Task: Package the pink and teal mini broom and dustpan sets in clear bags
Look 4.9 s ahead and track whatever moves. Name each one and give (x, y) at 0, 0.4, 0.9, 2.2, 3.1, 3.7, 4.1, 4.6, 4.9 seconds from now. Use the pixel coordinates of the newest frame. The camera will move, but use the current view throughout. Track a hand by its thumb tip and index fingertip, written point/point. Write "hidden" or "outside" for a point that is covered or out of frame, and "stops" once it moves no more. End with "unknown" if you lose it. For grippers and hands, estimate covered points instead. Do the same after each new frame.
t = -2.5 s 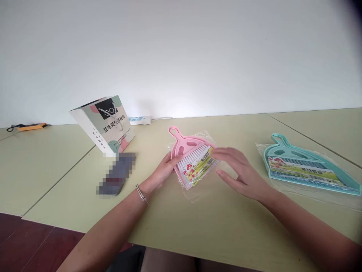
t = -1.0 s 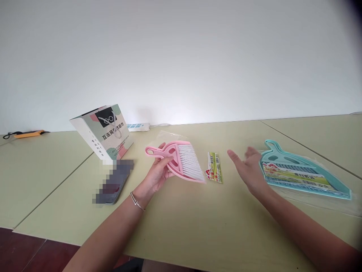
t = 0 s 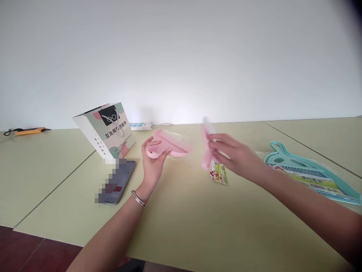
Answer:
pink mini broom: (207, 145) (197, 151) (199, 161) stops
teal dustpan: (305, 171) (305, 171) hidden (193, 154) (215, 160) (203, 178) (173, 145) (169, 147) (170, 147)
teal mini broom: (300, 166) (300, 166) hidden (191, 152) (215, 157) hidden (237, 127) (198, 147) (199, 148)
colorful paper label: (308, 181) (308, 181) hidden (212, 172) (236, 181) stops
clear plastic bag: (307, 174) (307, 174) hidden (195, 154) (148, 129) (143, 127) stops
left hand: (168, 148)/(159, 144) (173, 162)/(167, 153) (181, 158)/(174, 149) (176, 153)/(167, 156) (150, 140)/(134, 138) (189, 171)/(189, 158) (166, 147)/(158, 141) (167, 152)/(160, 146) (175, 159)/(167, 151)
right hand: (216, 152)/(208, 153) (204, 156)/(190, 157) unknown

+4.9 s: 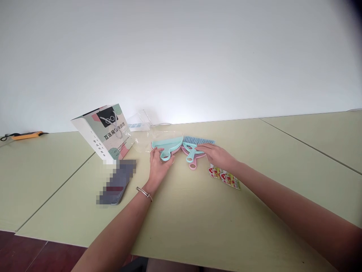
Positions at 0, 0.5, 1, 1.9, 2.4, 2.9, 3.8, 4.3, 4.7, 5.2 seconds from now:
teal dustpan: (167, 145) (167, 143) (164, 132) (196, 197) (197, 175) (197, 177) (196, 177) (185, 179) (195, 179) (196, 182)
teal mini broom: (196, 146) (201, 147) (201, 147) (201, 147) (201, 147) (201, 147) (203, 146) (193, 179) (191, 175) (191, 176)
colorful paper label: (229, 178) (229, 178) (229, 178) (229, 178) (229, 178) (231, 175) (236, 168) stops
left hand: (174, 158)/(166, 151) (171, 156)/(168, 157) (149, 145)/(146, 145) (165, 152)/(170, 146) (184, 165)/(186, 153) (186, 167)/(188, 160) (182, 168)/(186, 154) (181, 161)/(187, 154) (189, 166)/(189, 155) (190, 165)/(192, 159)
right hand: (211, 153)/(194, 151) (212, 161)/(202, 157) (219, 153)/(213, 149) (213, 171)/(205, 176) (224, 152)/(216, 156) unknown

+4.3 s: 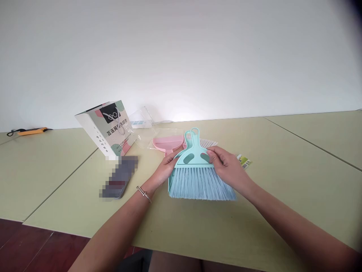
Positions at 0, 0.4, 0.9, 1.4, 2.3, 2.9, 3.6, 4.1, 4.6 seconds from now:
teal dustpan: (187, 175) (197, 176) (199, 178) (199, 177) (192, 191) (193, 192) (196, 172) (193, 167) (191, 164)
teal mini broom: (197, 169) (195, 167) (195, 168) (197, 171) (190, 183) (191, 184) (194, 169) (191, 164) (187, 161)
colorful paper label: (244, 162) (244, 162) (244, 162) (244, 162) (244, 162) (244, 162) (244, 162) (236, 170) (224, 169)
left hand: (184, 157)/(189, 150) (191, 162)/(192, 152) (192, 161)/(195, 156) (190, 160)/(192, 158) (187, 158)/(183, 169) (188, 160)/(183, 170) (187, 159)/(187, 155) (182, 153)/(181, 154) (181, 152)/(179, 152)
right hand: (208, 150)/(204, 155) (207, 156)/(200, 153) (208, 157)/(203, 154) (202, 157)/(198, 152) (194, 166)/(191, 166) (194, 167)/(192, 167) (223, 144)/(222, 148) (239, 155)/(249, 162) unknown

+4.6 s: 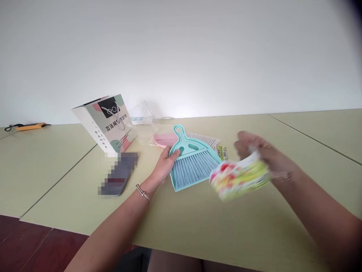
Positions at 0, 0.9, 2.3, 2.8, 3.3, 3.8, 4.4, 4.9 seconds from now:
teal dustpan: (192, 161) (192, 157) (203, 149) (204, 148) (219, 141) (235, 155) (219, 175) (199, 186)
teal mini broom: (191, 156) (190, 152) (200, 144) (201, 144) (216, 136) (232, 152) (215, 172) (195, 183)
colorful paper label: (228, 165) (194, 161) (216, 150) (217, 148) (233, 136) (250, 151) (231, 171) (210, 187)
clear plastic bag: (144, 119) (144, 119) (144, 119) (142, 109) (163, 77) (171, 148) (189, 141) (199, 141)
left hand: (182, 148)/(180, 149) (190, 156)/(180, 145) unknown

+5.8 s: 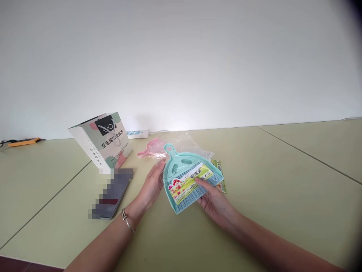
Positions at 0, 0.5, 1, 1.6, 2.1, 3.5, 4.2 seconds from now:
teal dustpan: (189, 178) (192, 171) (191, 184) (198, 198) (198, 198) (200, 212) (204, 222)
teal mini broom: (186, 172) (190, 166) (189, 178) (195, 191) (196, 191) (199, 208) (204, 216)
colorful paper label: (190, 182) (194, 174) (191, 188) (195, 192) (194, 195) (197, 208) (203, 224)
clear plastic bag: (188, 160) (190, 157) (191, 178) (201, 195) (200, 196) (201, 213) (204, 219)
left hand: (165, 160)/(170, 159) (181, 177)/(171, 156) (178, 194)/(172, 163) (189, 220)/(186, 190) (186, 214)/(182, 194) (172, 226)/(168, 213) outside/(187, 245)
right hand: (195, 179)/(196, 169) (199, 172)/(197, 168) (210, 186)/(215, 192) (214, 189)/(213, 189) (216, 199)/(212, 194) (227, 237)/(237, 232) outside/(226, 259)

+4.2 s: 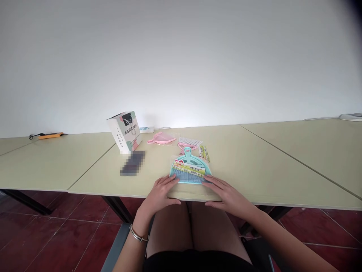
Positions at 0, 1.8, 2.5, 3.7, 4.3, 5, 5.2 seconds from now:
pink dustpan: (162, 139) (162, 139) (162, 139) (162, 132) (182, 163) (188, 173) (188, 173)
pink mini broom: (189, 144) (188, 145) (182, 143) (205, 146) (217, 139) (196, 157) (188, 163)
teal dustpan: (190, 168) (250, 153) (246, 153) stops
teal mini broom: (190, 165) (248, 150) (244, 150) stops
colorful paper label: (189, 168) (248, 152) (243, 150) stops
clear plastic bag: (190, 166) (249, 153) stops
left hand: (182, 205)/(180, 180) (186, 162)/(184, 156) (172, 143)/(174, 143) (154, 127)/(149, 124) (177, 142)/(177, 138) (179, 144)/(184, 148) (183, 154)/(182, 154)
right hand: (207, 203)/(201, 186) (265, 153)/(272, 152) (219, 150)/(226, 135) (209, 151)/(205, 144) (217, 145)/(220, 140) (205, 149)/(205, 153) (196, 155)/(196, 159)

